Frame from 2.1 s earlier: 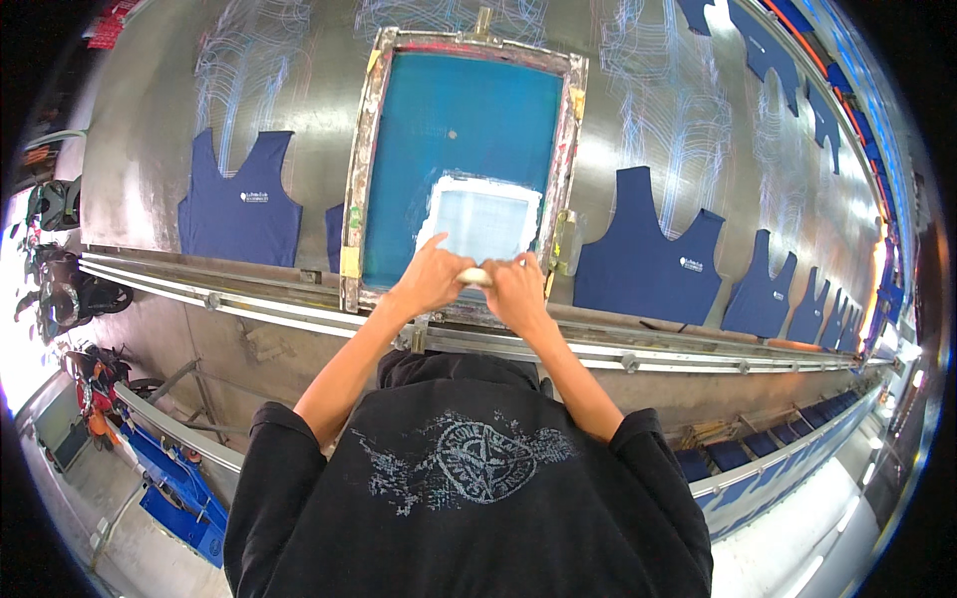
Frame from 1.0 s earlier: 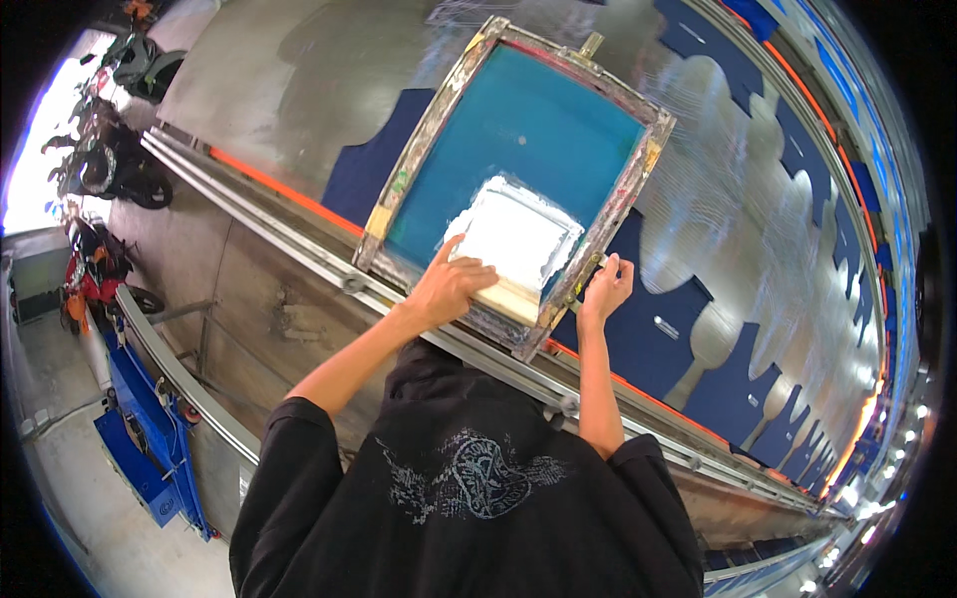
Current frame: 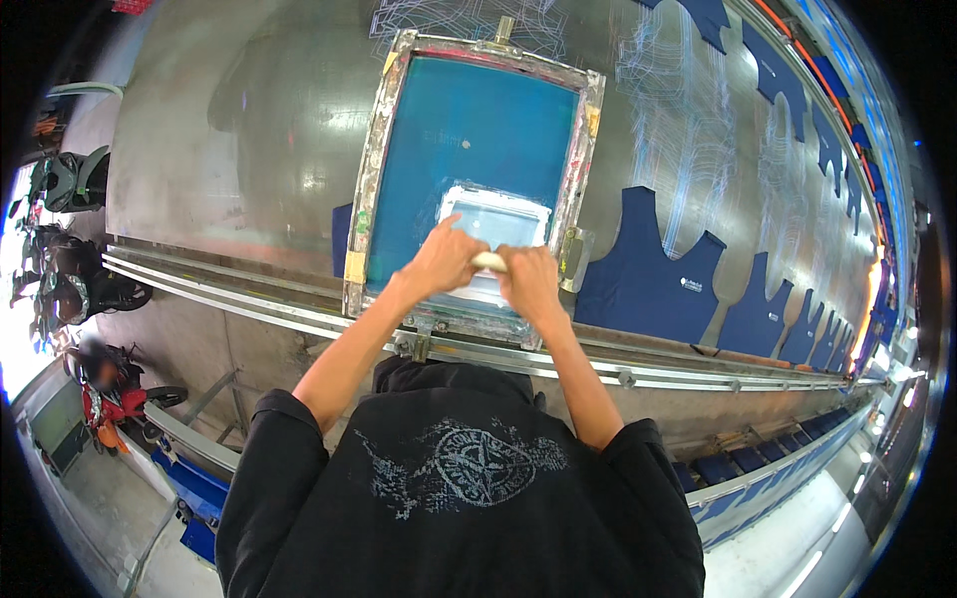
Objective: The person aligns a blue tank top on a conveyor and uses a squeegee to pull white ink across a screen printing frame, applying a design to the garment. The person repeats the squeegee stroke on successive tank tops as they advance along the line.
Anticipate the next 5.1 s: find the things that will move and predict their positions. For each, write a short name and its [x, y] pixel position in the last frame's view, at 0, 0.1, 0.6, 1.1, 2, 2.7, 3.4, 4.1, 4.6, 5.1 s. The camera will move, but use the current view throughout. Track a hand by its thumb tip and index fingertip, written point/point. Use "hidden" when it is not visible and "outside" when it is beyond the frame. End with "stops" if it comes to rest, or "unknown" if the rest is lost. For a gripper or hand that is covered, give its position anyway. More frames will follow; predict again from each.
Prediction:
screen printing frame with teal mesh: [474, 181] [474, 181] [474, 181] [474, 181] [484, 187] [367, 186] [186, 395] [124, 374] [77, 299] [66, 216]
wooden-handled squeegee: [487, 262] [491, 255] [491, 235] [482, 280] [477, 333] [441, 348] [260, 416] [157, 359] [105, 310] [89, 241]
left hand: [478, 261]/[485, 257] [478, 260]/[484, 255] [478, 239]/[485, 234] [463, 282]/[473, 275] [468, 353]/[464, 295] [254, 270]/[301, 260] [236, 468]/[241, 450] [165, 442]/[164, 418] [99, 369]/[103, 350] [65, 289]/[70, 282]
right hand: [498, 269]/[500, 260] [502, 269]/[504, 259] [497, 248]/[505, 241] [490, 295]/[501, 266] [635, 217]/[611, 233] [579, 208]/[559, 248] [172, 331]/[192, 336] [106, 321]/[118, 304] [73, 257]/[80, 256] [68, 184]/[78, 181]

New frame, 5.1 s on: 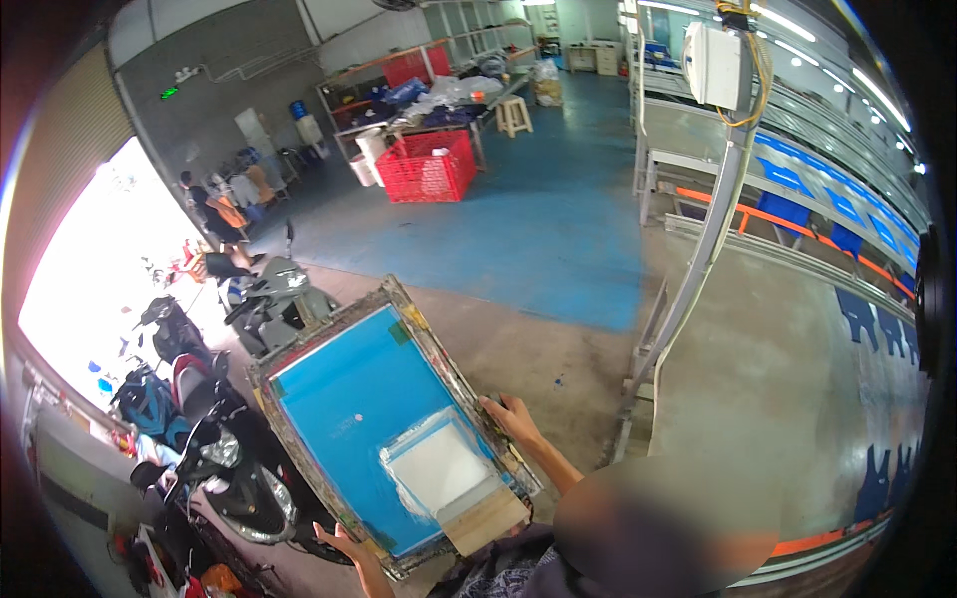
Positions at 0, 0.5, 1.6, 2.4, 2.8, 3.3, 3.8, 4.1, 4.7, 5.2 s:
screen printing frame with teal mesh: [389, 426] [464, 297] [609, 172] [723, 174] [785, 204] [838, 286] [830, 337] [832, 332] [807, 357] [795, 372]
wooden-handled squeegee: [483, 517] [510, 348] [604, 203] [680, 189] [740, 203] [813, 213] [845, 246] [851, 244] [842, 259] [831, 264]
left hand: [315, 524]/[320, 513] [381, 375]/[382, 376] [530, 169]/[537, 181] [672, 143]/[674, 157] [746, 163]/[751, 181] [838, 264]/[838, 276] [850, 334]/[835, 344] [851, 323]/[841, 333] [884, 294]/[881, 304] [898, 290]/[893, 303]
right hand: [481, 398]/[488, 407] [535, 279]/[539, 291] [647, 180]/[649, 197] [744, 198]/[733, 205] [794, 237]/[783, 240] [815, 297]/[805, 289] [798, 321]/[793, 312] [797, 316]/[794, 306] [798, 319]/[778, 328] [781, 325]/[767, 331]

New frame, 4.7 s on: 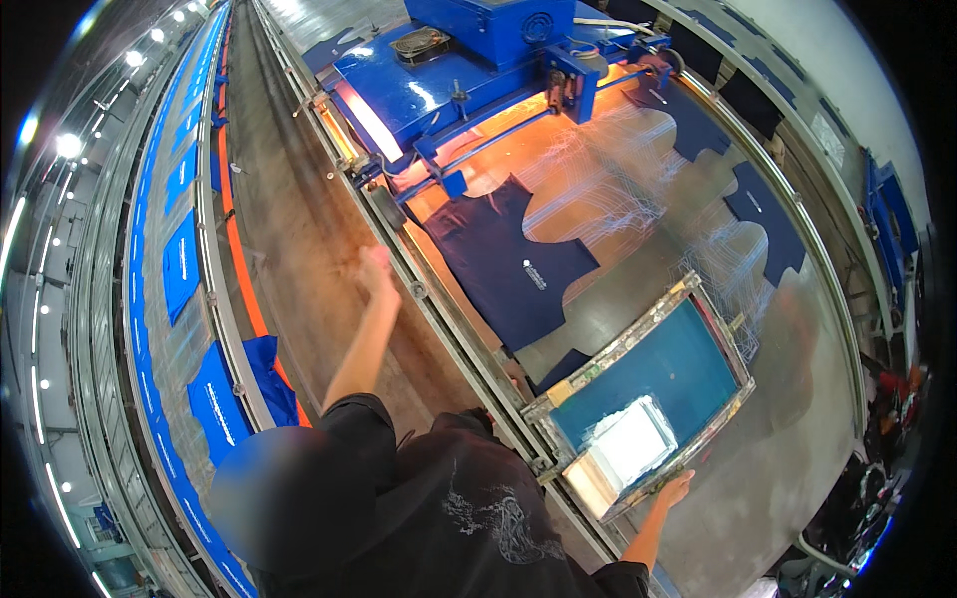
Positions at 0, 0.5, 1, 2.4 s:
screen printing frame with teal mesh: [644, 401] [670, 403] [647, 400] [661, 404]
wooden-handled squeegee: [591, 484] [596, 488] [611, 487] [693, 434]
left hand: [370, 245]/[389, 245] [305, 187]/[327, 192] [575, 445]/[590, 425] [655, 422]/[658, 421]
right hand: [694, 469]/[688, 471] [676, 469]/[679, 472] [692, 469]/[681, 477] [669, 436]/[671, 434]

